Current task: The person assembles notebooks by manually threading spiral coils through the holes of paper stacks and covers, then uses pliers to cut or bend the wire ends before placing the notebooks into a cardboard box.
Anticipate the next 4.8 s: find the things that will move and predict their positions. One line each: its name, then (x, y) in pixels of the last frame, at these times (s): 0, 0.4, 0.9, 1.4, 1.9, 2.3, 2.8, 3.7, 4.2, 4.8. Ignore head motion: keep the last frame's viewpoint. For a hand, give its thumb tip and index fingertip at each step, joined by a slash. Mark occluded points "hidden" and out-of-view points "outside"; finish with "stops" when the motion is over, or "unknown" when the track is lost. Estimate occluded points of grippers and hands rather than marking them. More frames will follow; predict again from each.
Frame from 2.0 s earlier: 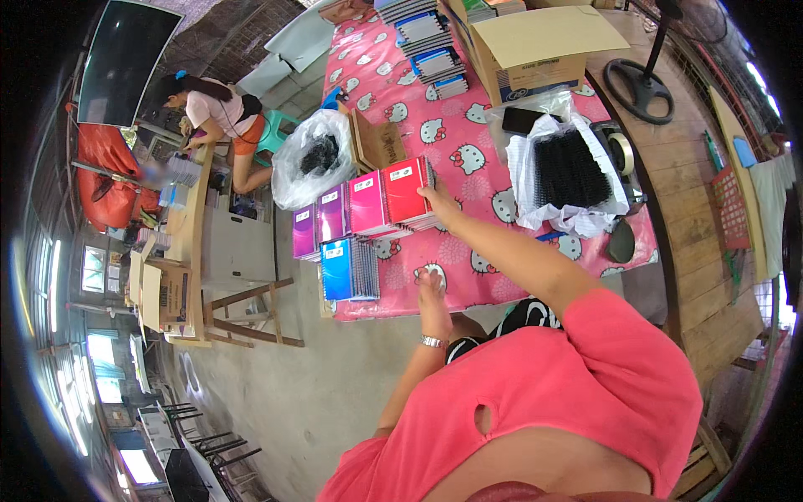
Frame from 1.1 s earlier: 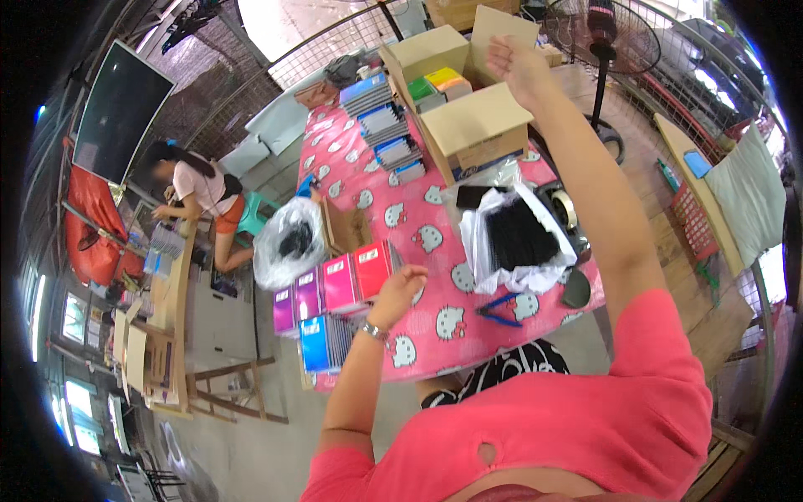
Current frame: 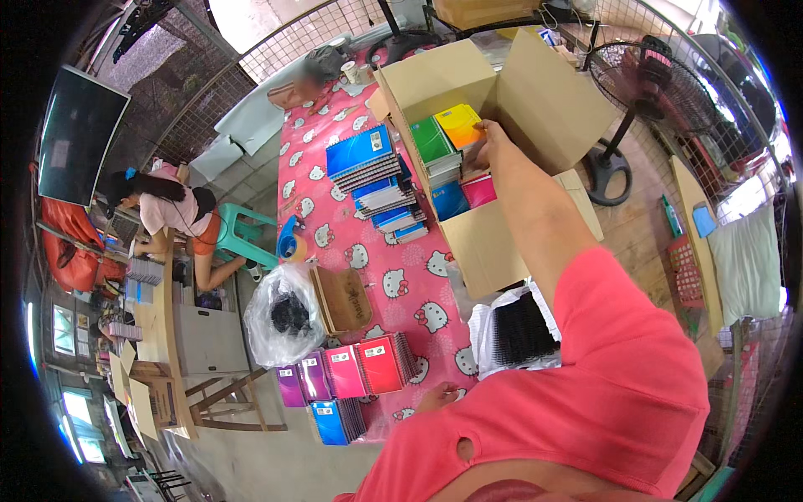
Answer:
stack of unbound yellow notebooks: (462, 127) (449, 129) (458, 131) (469, 124) (449, 126) (497, 137) (431, 450) (462, 413) (472, 413) (472, 413)
blue-handled pliers: (495, 391) (495, 391) (495, 391) (495, 391) (495, 391) (495, 391) (495, 391) (527, 404) (547, 430) (547, 430)
left hand: (459, 393)/(456, 386) (454, 397)/(451, 390) (454, 395)/(451, 387) (454, 393)/(452, 386) (453, 387)/(455, 379) (425, 343)/(389, 265) (410, 457)/(412, 415) (463, 415)/(471, 384) (479, 425)/(484, 409) (472, 412)/(472, 405)
right hand: (473, 123)/(465, 129) (457, 121)/(466, 134) (470, 120)/(465, 123) (488, 113)/(481, 117) (463, 116)/(457, 122) (538, 157)/(528, 123) (442, 465)/(454, 418) (523, 376)/(523, 369) (506, 301)/(509, 298) (504, 399)/(499, 393)

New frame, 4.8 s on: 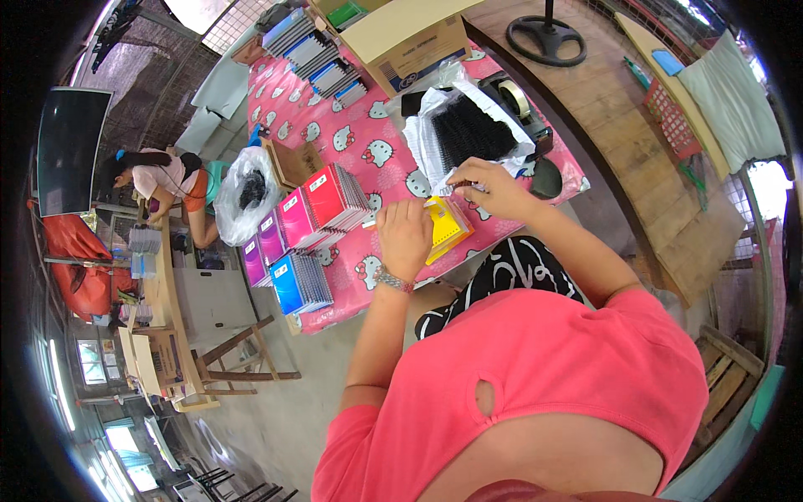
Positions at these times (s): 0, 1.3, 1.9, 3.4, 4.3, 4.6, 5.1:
yellow notebook: (408, 216) (418, 219) (419, 229) (418, 225) (424, 218) (428, 220) (423, 213)
black spiral coil: (462, 184) (449, 211) (451, 229) (431, 222) (430, 215) (434, 217) (421, 201)
dark green rubber pad: (546, 178) (546, 178) (546, 178) (431, 203) (431, 195) (431, 203) (551, 173)
left hand: (423, 214)/(421, 204) (436, 223)/(435, 212) (443, 235)/(438, 221) (435, 231)/(415, 217) (411, 226)/(395, 220) (418, 227)/(402, 224) (409, 221)/(397, 217)
right hand: (459, 193)/(450, 185) (463, 213)/(450, 207) (460, 212)/(458, 208) (438, 217)/(429, 205) (426, 191)/(418, 201) (429, 203)/(418, 207) (544, 177)/(552, 160)

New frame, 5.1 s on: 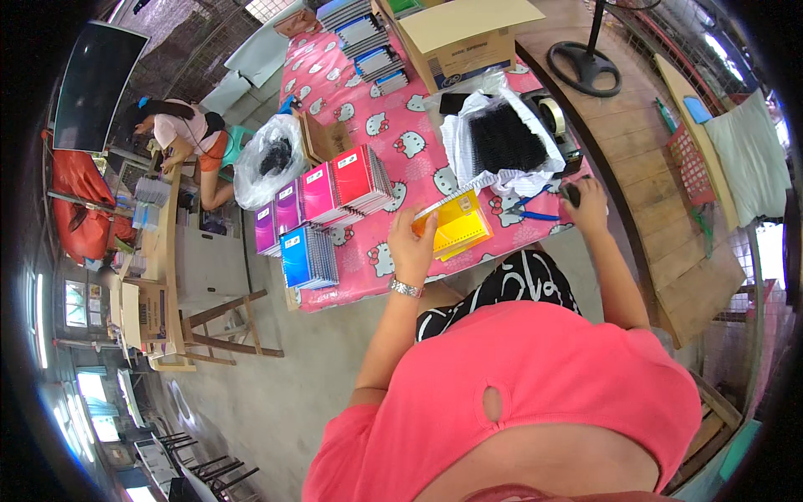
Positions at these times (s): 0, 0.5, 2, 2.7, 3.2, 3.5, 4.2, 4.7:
black spiral coil: (448, 198) (436, 208) (440, 214) (443, 210) (444, 212) (440, 213) (444, 195) (437, 202)
blue-handled pliers: (531, 208) (531, 208) hidden hidden (512, 241) (510, 245) (526, 231) (513, 218)
left hand: (433, 215)/(422, 210) (434, 215)/(427, 211) (450, 213)/(438, 212) (446, 217)/(436, 209) (450, 216)/(443, 211) (447, 216)/(439, 205) (437, 213)/(428, 205) (422, 222)/(417, 217)
right hand: (565, 197)/(575, 182) (447, 208)/(443, 197) (456, 204)/(455, 201) (455, 207)/(452, 200) (466, 222)/(475, 208) (465, 222)/(465, 203) (518, 183)/(525, 173) (517, 224)/(525, 218)

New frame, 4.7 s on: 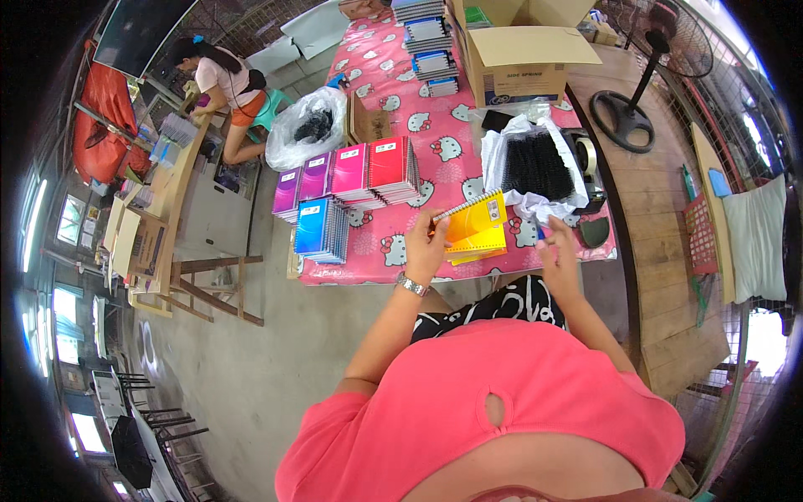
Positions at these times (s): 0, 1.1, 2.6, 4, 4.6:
yellow notebook: (470, 220) (384, 255) (394, 250) stops
black spiral coil: (468, 203) (401, 254) (411, 251) stops
black spiral coil: hidden hidden (498, 224) (484, 232) (481, 232)
dark green rubber pad: (593, 232) (593, 232) (593, 232) (507, 215) (505, 215)
blue-handled pliers: (541, 231) (579, 224) stops
left hand: (446, 220)/(442, 215) (372, 271)/(365, 269) (483, 229)/(481, 219) (480, 240)/(474, 223) (479, 238)/(470, 220)
right hand: (535, 245)/(544, 241) (539, 239)/(538, 228) (515, 235)/(503, 218) (525, 232)/(495, 213) (517, 235)/(491, 219)

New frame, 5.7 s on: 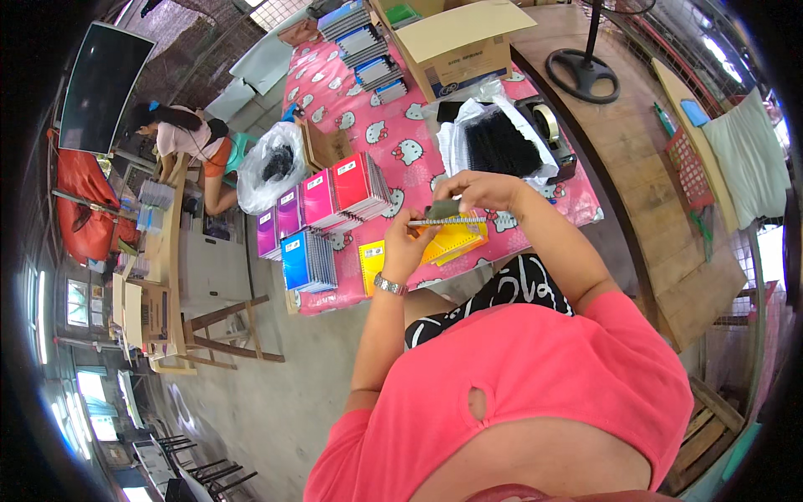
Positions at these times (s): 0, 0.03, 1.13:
black spiral coil: (449, 221) (450, 221) (422, 227)
dark green rubber pad: (444, 208) (442, 208) (482, 164)
left hand: (436, 229)/(423, 220) (436, 228)/(423, 220) (420, 233)/(413, 227)
right hand: (465, 204)/(440, 206) (461, 206)/(439, 207) (435, 227)/(431, 215)

